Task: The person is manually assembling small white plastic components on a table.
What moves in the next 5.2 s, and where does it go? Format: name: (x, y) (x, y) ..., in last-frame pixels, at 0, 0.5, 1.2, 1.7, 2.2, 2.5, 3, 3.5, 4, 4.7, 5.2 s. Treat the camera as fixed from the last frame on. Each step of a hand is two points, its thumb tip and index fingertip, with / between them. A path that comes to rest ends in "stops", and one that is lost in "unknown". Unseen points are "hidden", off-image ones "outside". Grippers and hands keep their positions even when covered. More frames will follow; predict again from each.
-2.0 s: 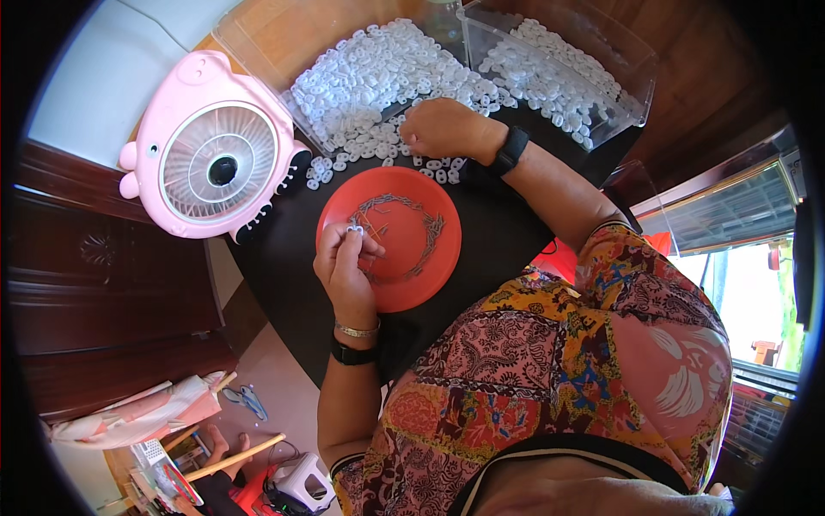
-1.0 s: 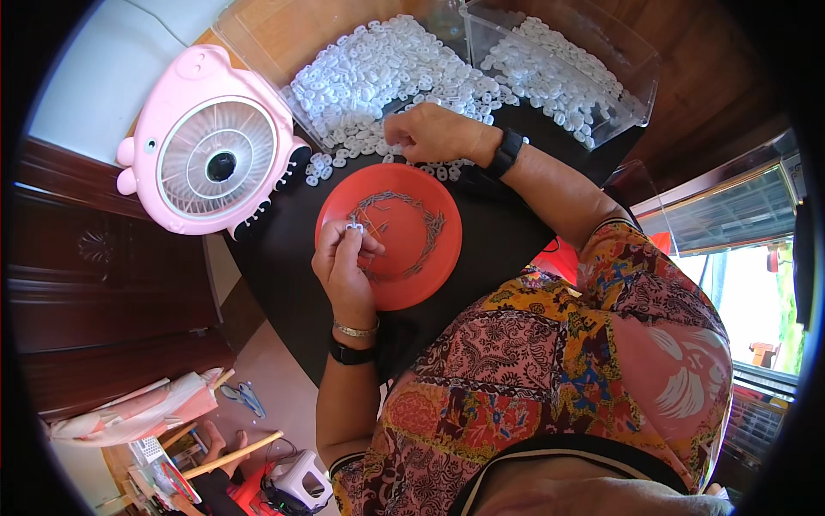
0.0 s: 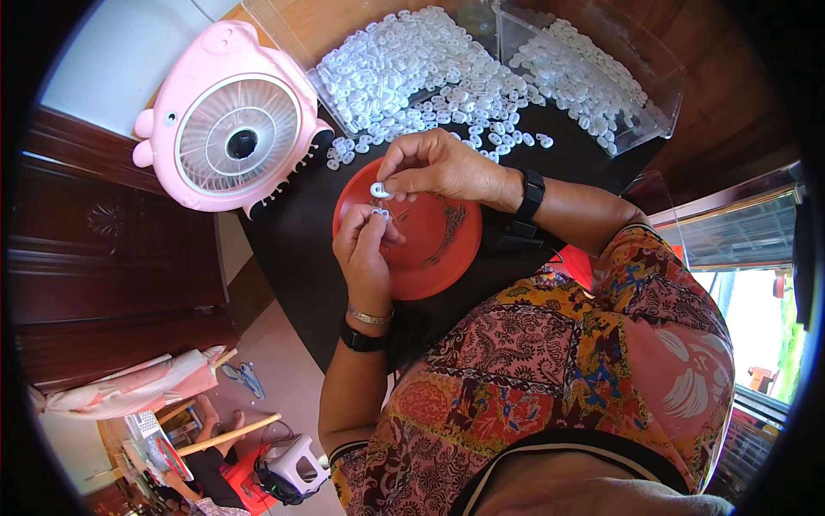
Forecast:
small white plastic piece with metal pins: (380, 212) (381, 213) (385, 211) (383, 213) (382, 211) (388, 216) (388, 215) (386, 218) (384, 220) (392, 226) (390, 233)
small white oval plastic cap: (380, 190) (378, 196) (377, 203) (378, 206) (381, 207) (388, 213) (388, 213) (386, 215) (384, 218) (392, 223) (390, 231)
right hand: (389, 191)/(381, 187) (387, 197)/(380, 193) (389, 207)/(381, 202) (391, 213)/(383, 207) (393, 228)/(383, 203) (393, 226)/(382, 205) (393, 226)/(384, 208) (393, 228)/(393, 214) (392, 237)/(385, 215) (398, 243)/(394, 220) (396, 251)/(404, 219)

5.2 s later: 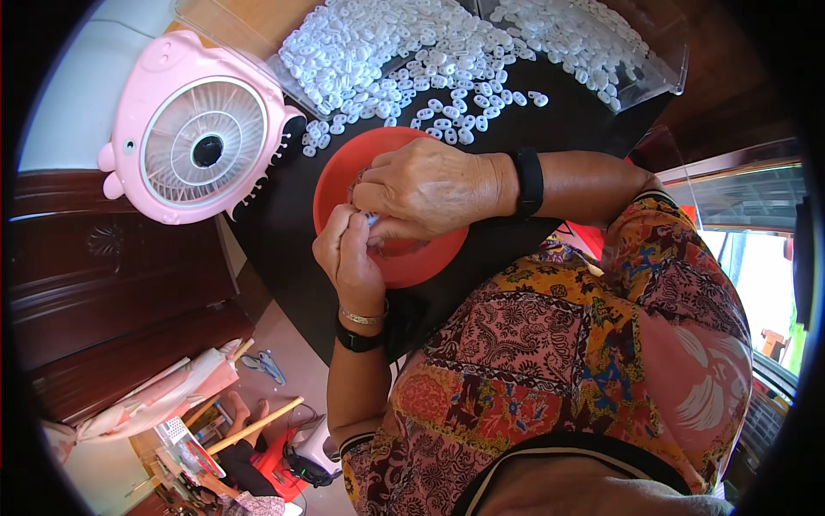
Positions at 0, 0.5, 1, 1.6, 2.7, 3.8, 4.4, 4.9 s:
left hand: (354, 214)/(371, 224) (356, 215)/(374, 224) (340, 217)/(360, 214) (336, 219)/(354, 215) (338, 219)/(363, 229) (339, 199)/(358, 208) (330, 179)/(346, 189) (334, 172)/(350, 182)
right hand: (379, 239)/(384, 204) (382, 236)/(387, 211) (373, 234)/(367, 203) (379, 242)/(365, 207) (376, 237)/(372, 212) (608, 163)/(610, 160) (610, 155)/(609, 150) (567, 1)/outside

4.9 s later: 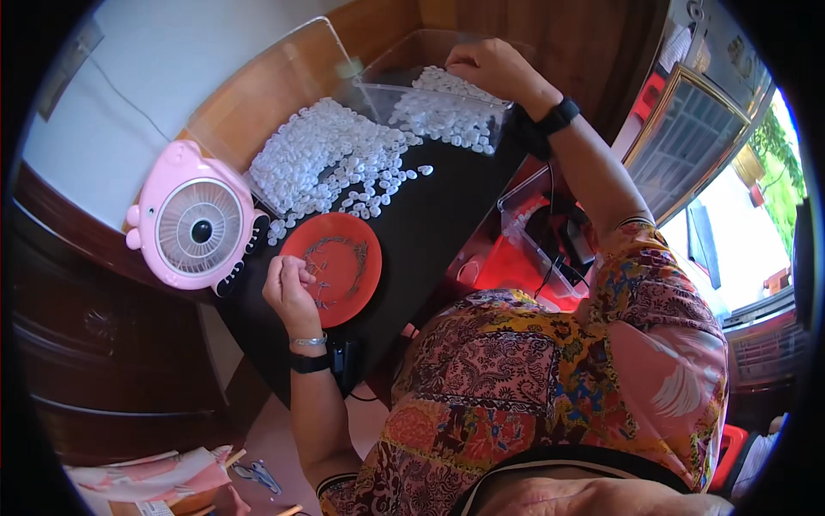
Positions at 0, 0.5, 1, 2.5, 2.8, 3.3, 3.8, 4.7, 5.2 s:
small white oval plastic piece: hidden hidden hidden hidden hidden (345, 180) hidden hidden (300, 270)
left hand: (287, 258)/(302, 268) (290, 258)/(304, 268) (275, 273)/(288, 281) (277, 267)/(290, 275) (263, 276)/(272, 278) (281, 277)/(290, 282) (278, 277)/(287, 281) (304, 274)/(322, 271) (301, 275)/(316, 274)
right hand: (453, 71)/(451, 67) (458, 89)/(464, 83) (479, 110)/(472, 102) (332, 172)/(321, 162) (335, 202)/(323, 196) (346, 186)/(341, 183) (340, 199)/(343, 196) (316, 272)/(306, 265) (311, 271)/(298, 264)

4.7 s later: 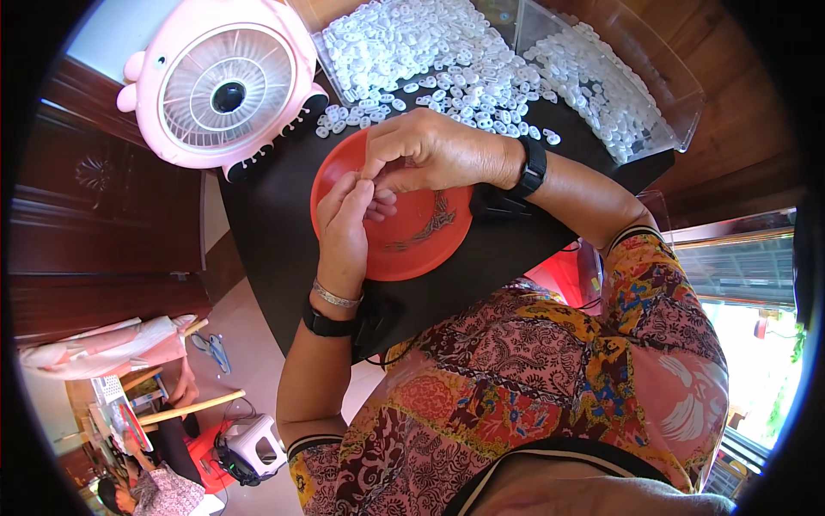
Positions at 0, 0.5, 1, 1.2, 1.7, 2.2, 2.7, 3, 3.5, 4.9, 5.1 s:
small white oval plastic piece: hidden (367, 180) (368, 182) (368, 182) (355, 177) (353, 181) (354, 179) (353, 178) (354, 178) (394, 194) (387, 191)
left hand: (365, 183)/(384, 185) (363, 184)/(380, 189) (358, 180)/(381, 188) (356, 179)/(384, 185) (354, 180)/(371, 191) (349, 180)/(367, 194) (354, 181)/(366, 196) (351, 181)/(366, 194) (354, 180)/(368, 194) (394, 198)/(395, 194) (389, 196)/(390, 195)
right hand: (384, 188)/(376, 178) (383, 188)/(371, 174) (382, 184)/(381, 174) (383, 185)/(380, 175) (400, 168)/(398, 157) (415, 166)/(407, 159) (418, 166)/(405, 154) (421, 160)/(411, 152) (434, 154)/(437, 145) (386, 179)/(383, 176) (382, 181)/(379, 176)

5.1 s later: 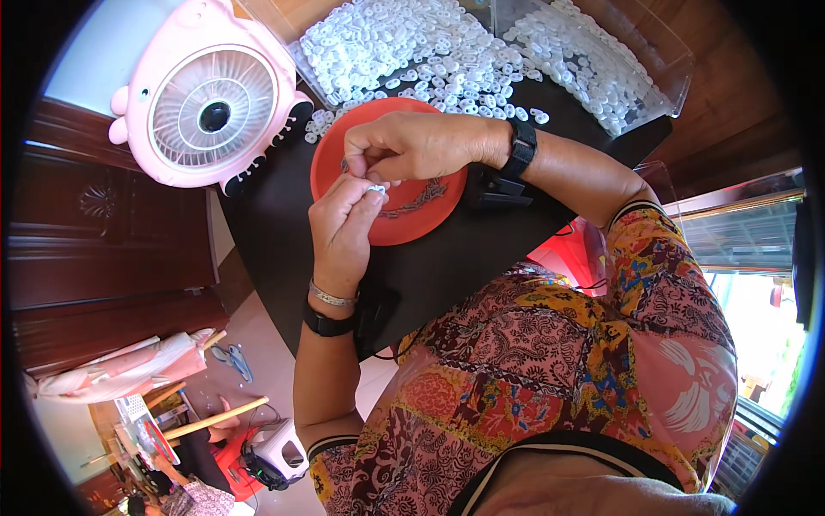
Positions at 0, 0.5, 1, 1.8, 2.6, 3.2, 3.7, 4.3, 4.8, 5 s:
small white oval plastic piece: (376, 188) (362, 184) (372, 186) (339, 178) (379, 190) (364, 183) (359, 185) (356, 182) (367, 185) (367, 186)
left hand: (379, 193)/(381, 192) (359, 188)/(374, 193) (371, 191)/(369, 192) (337, 180)/(349, 183) (379, 195)/(380, 192) (361, 189)/(369, 195) (359, 190)/(362, 192) (352, 186)/(365, 189) (366, 191)/(364, 191) (366, 191)/(365, 193)
right hand: (371, 179)/(367, 175) (372, 182)/(366, 171) (370, 180)/(367, 170) (390, 187)/(382, 179) (364, 180)/(364, 176) (369, 184)/(362, 178) (353, 171)/(374, 189) (362, 179)/(368, 184) stops

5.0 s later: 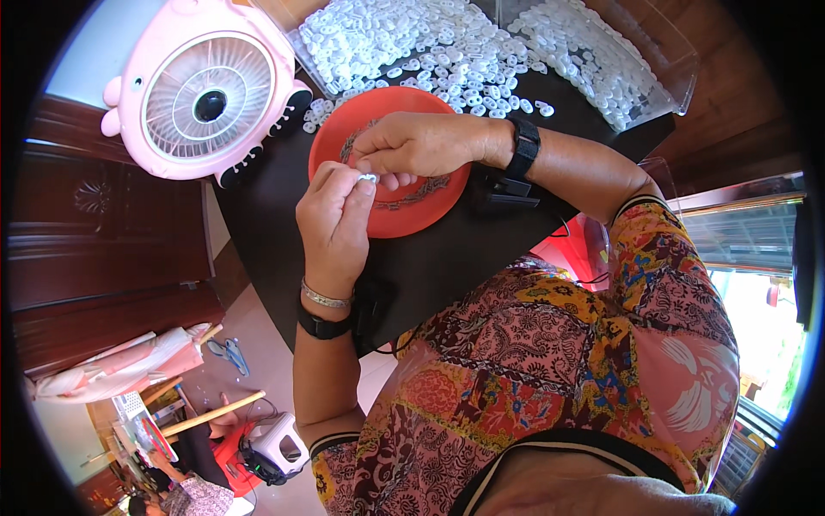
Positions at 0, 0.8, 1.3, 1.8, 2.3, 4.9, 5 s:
small white oval plastic piece: (367, 178) (348, 174) (355, 174) (361, 177) (346, 170) (356, 174) (357, 175)
left hand: (366, 183)/(365, 185) (349, 178)/(352, 182) (357, 181)/(359, 186) (360, 184)/(359, 184) (343, 176)/(358, 178) (353, 173)/(359, 178) (355, 175)/(360, 178)
right hand: (359, 169)/(371, 181) (364, 168)/(362, 170) (367, 171)/(364, 172) (360, 168)/(368, 179) (365, 177)/(367, 174) (352, 151)/(375, 159) (352, 155)/(374, 160)

